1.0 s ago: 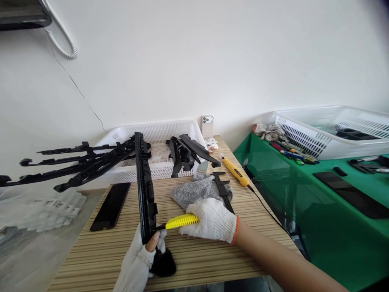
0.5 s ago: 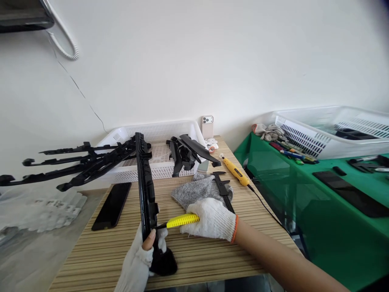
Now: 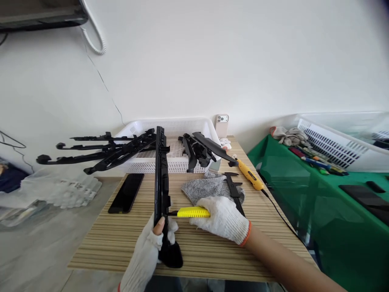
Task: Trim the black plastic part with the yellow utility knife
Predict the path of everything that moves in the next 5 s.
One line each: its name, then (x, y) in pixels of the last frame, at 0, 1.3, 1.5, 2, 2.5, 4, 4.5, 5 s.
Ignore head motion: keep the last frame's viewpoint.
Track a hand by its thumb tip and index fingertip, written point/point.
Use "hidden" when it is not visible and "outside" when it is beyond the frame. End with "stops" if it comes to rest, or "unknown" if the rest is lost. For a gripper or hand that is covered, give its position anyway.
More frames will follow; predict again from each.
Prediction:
left hand: (166, 216)/(171, 215) (170, 226)/(171, 225) (169, 223)/(167, 219) (166, 219)/(170, 221) (164, 218)/(169, 217) (169, 217)/(171, 226) (169, 216)/(171, 220) (169, 218)/(171, 218)
right hand: (188, 222)/(198, 215) (187, 219)/(196, 213) (187, 229)/(195, 220) stops

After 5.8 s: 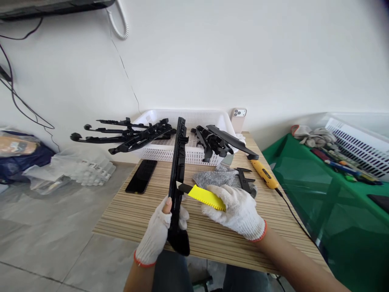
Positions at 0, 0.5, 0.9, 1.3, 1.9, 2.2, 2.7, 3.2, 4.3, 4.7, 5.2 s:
long black plastic part: (176, 186) (174, 190) (175, 189) (174, 189) (174, 188) (174, 188) (175, 188) (179, 189) (178, 193) (178, 199) (179, 200)
yellow utility knife: (204, 196) (208, 191) (208, 191) (208, 192) (207, 193) (206, 196) (206, 193) (209, 189) (205, 196) (208, 189) (203, 198)
left hand: (175, 196)/(180, 209) (176, 199)/(181, 203) (177, 198)/(182, 202) (176, 197)/(182, 201) (174, 198)/(184, 201) (174, 199)/(182, 202) (176, 200)/(183, 202) (179, 204)/(186, 205) (184, 203)/(185, 207) (183, 204)/(186, 203) (185, 205)/(185, 199)
right hand: (202, 206)/(209, 189) (209, 199)/(214, 185) (209, 200)/(214, 186) (208, 201)/(214, 186) (207, 203)/(212, 187) (205, 205)/(210, 189) (206, 202)/(211, 188) (208, 196)/(214, 185) (211, 203)/(201, 186) (207, 197)/(204, 191) (203, 205)/(201, 194)

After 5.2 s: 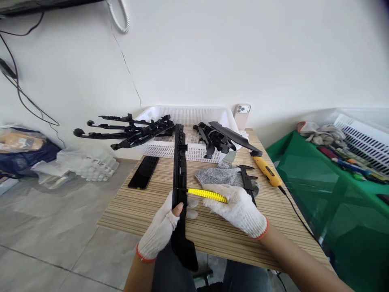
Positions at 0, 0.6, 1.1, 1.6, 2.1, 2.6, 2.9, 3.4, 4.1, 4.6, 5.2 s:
left hand: (186, 201)/(186, 195) (185, 204)/(185, 209) (181, 208)/(189, 206) (182, 208)/(188, 207) (182, 207)/(189, 206) (182, 208)/(191, 204) (182, 208)/(191, 200) (180, 207)/(190, 204) stops

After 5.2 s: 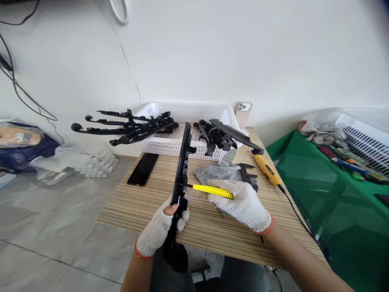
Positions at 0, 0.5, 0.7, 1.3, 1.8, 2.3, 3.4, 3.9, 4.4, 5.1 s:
yellow utility knife: (210, 190) (207, 192) (207, 191) (204, 191) stops
left hand: (180, 204)/(189, 202) (180, 204)/(189, 200) (180, 204)/(188, 201) (181, 199)/(190, 200) (189, 203)/(188, 205) stops
right hand: (208, 196)/(206, 186) (207, 198)/(205, 187) (207, 197)/(204, 190) (203, 198)/(209, 205) stops

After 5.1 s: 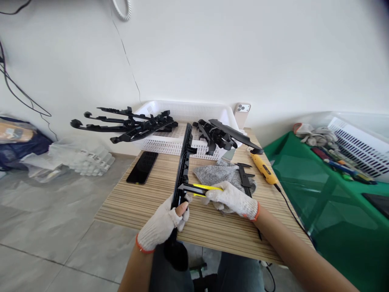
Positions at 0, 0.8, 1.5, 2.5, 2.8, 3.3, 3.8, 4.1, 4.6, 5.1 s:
yellow utility knife: (203, 191) (202, 192) (203, 190) (202, 191) (202, 190) (202, 190) (206, 187) (205, 188) (217, 177) (217, 196)
right hand: (203, 195)/(206, 204) (202, 196)/(206, 206) (203, 195)/(206, 204) (202, 196)/(204, 204) (202, 196)/(205, 204) (202, 197)/(205, 206) (206, 193)/(205, 202) (205, 194)/(205, 203) (214, 183)/(216, 170) (178, 190)/(180, 196)

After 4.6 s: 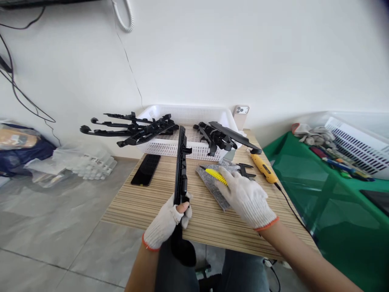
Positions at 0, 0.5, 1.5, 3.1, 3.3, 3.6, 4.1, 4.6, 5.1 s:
yellow utility knife: (218, 177) (219, 193) stops
left hand: (191, 200)/(190, 198) (191, 202)/(191, 197) (191, 205)/(190, 200) (191, 208)/(189, 205) (191, 208)/(188, 206) (191, 208)/(188, 207) (191, 208)/(190, 203) (190, 197)/(192, 205) (188, 204)/(187, 202)
right hand: (216, 182)/(218, 171) (182, 190)/(183, 196) (220, 181)/(218, 185) (196, 189)/(200, 196) (200, 189)/(198, 194) (206, 192)/(200, 195) (211, 188)/(220, 197) (200, 199)/(187, 194) (194, 210)/(178, 193)

